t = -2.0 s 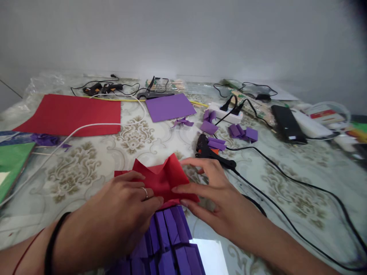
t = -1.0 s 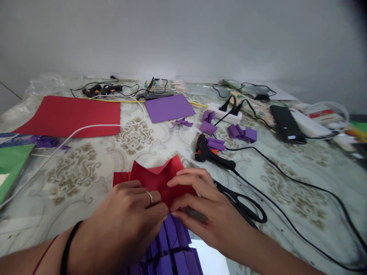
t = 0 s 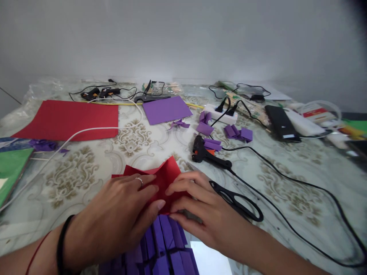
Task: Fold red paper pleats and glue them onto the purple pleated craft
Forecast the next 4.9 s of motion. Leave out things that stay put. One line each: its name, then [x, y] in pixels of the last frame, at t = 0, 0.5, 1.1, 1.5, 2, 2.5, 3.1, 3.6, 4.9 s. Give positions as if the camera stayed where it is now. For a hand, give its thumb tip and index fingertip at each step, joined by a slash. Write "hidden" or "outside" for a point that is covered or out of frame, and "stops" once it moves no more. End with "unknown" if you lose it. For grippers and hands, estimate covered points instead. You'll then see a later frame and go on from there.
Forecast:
red and purple pleated paper craft: [158, 222] [149, 222] [144, 221] [143, 223] [143, 221] [145, 223] [145, 224] [145, 228] [152, 235]
left hand: [159, 199]/[157, 202] [154, 174]/[159, 163] [145, 158]/[146, 165] [144, 158]/[146, 164] [150, 163]/[155, 165] [145, 170]/[141, 157] [143, 190]/[147, 179] [148, 206]/[160, 190] [150, 223]/[168, 207]
right hand: [172, 212]/[173, 215] [171, 211]/[172, 217] [161, 207]/[163, 214] [182, 177]/[174, 171] [177, 173]/[172, 160] [170, 189]/[168, 165] [168, 195]/[161, 186] [167, 195]/[160, 190] [173, 220]/[169, 220]

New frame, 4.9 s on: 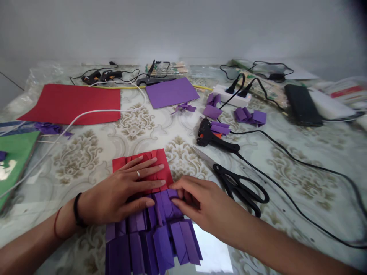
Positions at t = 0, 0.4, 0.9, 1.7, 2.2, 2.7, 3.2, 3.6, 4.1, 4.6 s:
red and purple pleated paper craft: [154, 210] [154, 205] [157, 201] [151, 213] [148, 209] [152, 215] [153, 212] [154, 212] [149, 207] [148, 206]
left hand: [151, 200]/[169, 186] [151, 196]/[168, 186] [149, 196]/[167, 177] [150, 193]/[159, 164] [145, 192]/[153, 169] [143, 217]/[158, 217] [139, 210]/[152, 217] [148, 210]/[162, 207] [147, 182]/[153, 180] [143, 167]/[145, 152]
right hand: [174, 198]/[171, 198] [173, 198]/[168, 193] [175, 199]/[166, 195] [169, 201]/[164, 198] [170, 202]/[155, 192] [176, 203]/[164, 191] [187, 201]/[182, 189] [180, 197]/[177, 204] [167, 176]/[160, 177] [166, 165]/[159, 163]

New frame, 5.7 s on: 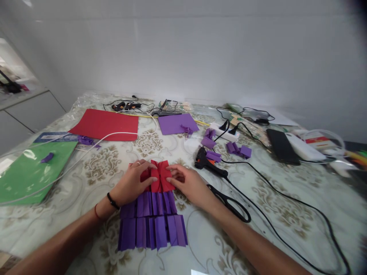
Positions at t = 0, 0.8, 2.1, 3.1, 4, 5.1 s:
red and purple pleated paper craft: [152, 203] [151, 205] [152, 207] [159, 200] [183, 211] [196, 206]
left hand: [153, 177]/[156, 170] [155, 181]/[158, 170] [159, 193]/[168, 176] [145, 171]/[141, 171] [178, 191]/[183, 166] [180, 212]/[183, 197]
right hand: [167, 179]/[164, 171] [167, 186]/[164, 178] [167, 196]/[161, 184] [193, 202]/[192, 181] [206, 198]/[194, 191] [199, 207]/[194, 198]

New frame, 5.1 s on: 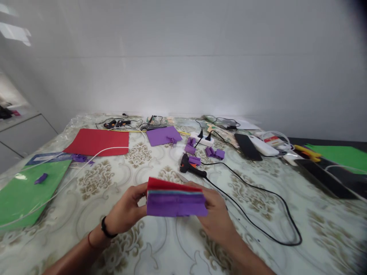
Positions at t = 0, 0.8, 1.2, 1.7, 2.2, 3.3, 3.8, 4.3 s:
red and purple pleated paper craft: [175, 199] [183, 202] [170, 201] [165, 206] [164, 204] [165, 210] [166, 214] [167, 220]
left hand: [164, 206]/[167, 195] [151, 202]/[158, 209] [163, 226]/[159, 170] [160, 192]/[162, 187] [155, 183]/[158, 190] [153, 184]/[160, 182] [156, 187]/[155, 192] [162, 192]/[159, 195]
right hand: [177, 198]/[173, 192] [195, 194]/[180, 187] [181, 193]/[179, 187] [175, 190]/[168, 191] [176, 200]/[166, 182] [170, 199]/[167, 189] [177, 191]/[168, 184] [172, 192]/[173, 196]

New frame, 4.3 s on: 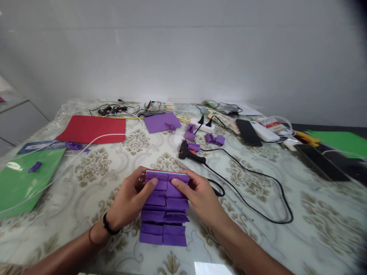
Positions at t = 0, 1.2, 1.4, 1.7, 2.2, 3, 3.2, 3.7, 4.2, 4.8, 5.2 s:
red and purple pleated paper craft: [165, 205] [157, 205] [156, 205] [156, 207] [157, 205] [160, 189] [160, 188] [162, 187] [160, 184] stops
left hand: [159, 178]/[157, 182] [153, 173]/[147, 168] [152, 172]/[146, 168] [153, 174]/[147, 169] [153, 174]/[147, 159] [160, 189]/[166, 166] [160, 189]/[168, 166] [162, 194]/[168, 168] [166, 205]/[167, 167] [163, 202]/[166, 167] [161, 191]/[167, 168]
right hand: [170, 178]/[171, 182] [164, 185]/[168, 164] [162, 192]/[166, 164] [162, 189]/[164, 169] [162, 186]/[166, 166] [165, 188]/[169, 159] [164, 188]/[168, 158] [167, 182]/[169, 157] [167, 202]/[166, 159] [169, 216]/[165, 159] [165, 209]/[163, 161]

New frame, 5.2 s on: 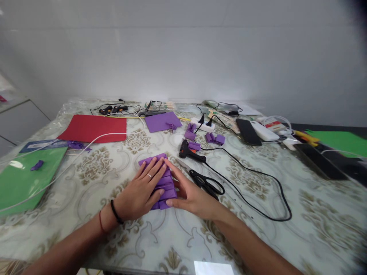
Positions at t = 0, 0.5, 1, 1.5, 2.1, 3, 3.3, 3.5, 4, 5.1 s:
red and purple pleated paper craft: [160, 183] [159, 182] [162, 171] [165, 167] [165, 167] [163, 168] [168, 164] [166, 165] [162, 169] [160, 191]
left hand: [162, 189]/[169, 166] [161, 191]/[166, 163] [150, 175]/[162, 170] [160, 194]/[168, 163] [156, 186]/[168, 165] [143, 168]/[145, 145] [159, 185]/[149, 149] [157, 177]/[142, 148] [150, 168]/[145, 148] [152, 186]/[167, 187]
right hand: [167, 205]/[164, 160] [162, 200]/[160, 195] [171, 189]/[168, 182] [175, 184]/[173, 178] [174, 185]/[171, 178] [173, 185]/[167, 174] [176, 180]/[170, 169] [175, 182]/[170, 171] [172, 186]/[167, 171] [177, 178]/[172, 164]

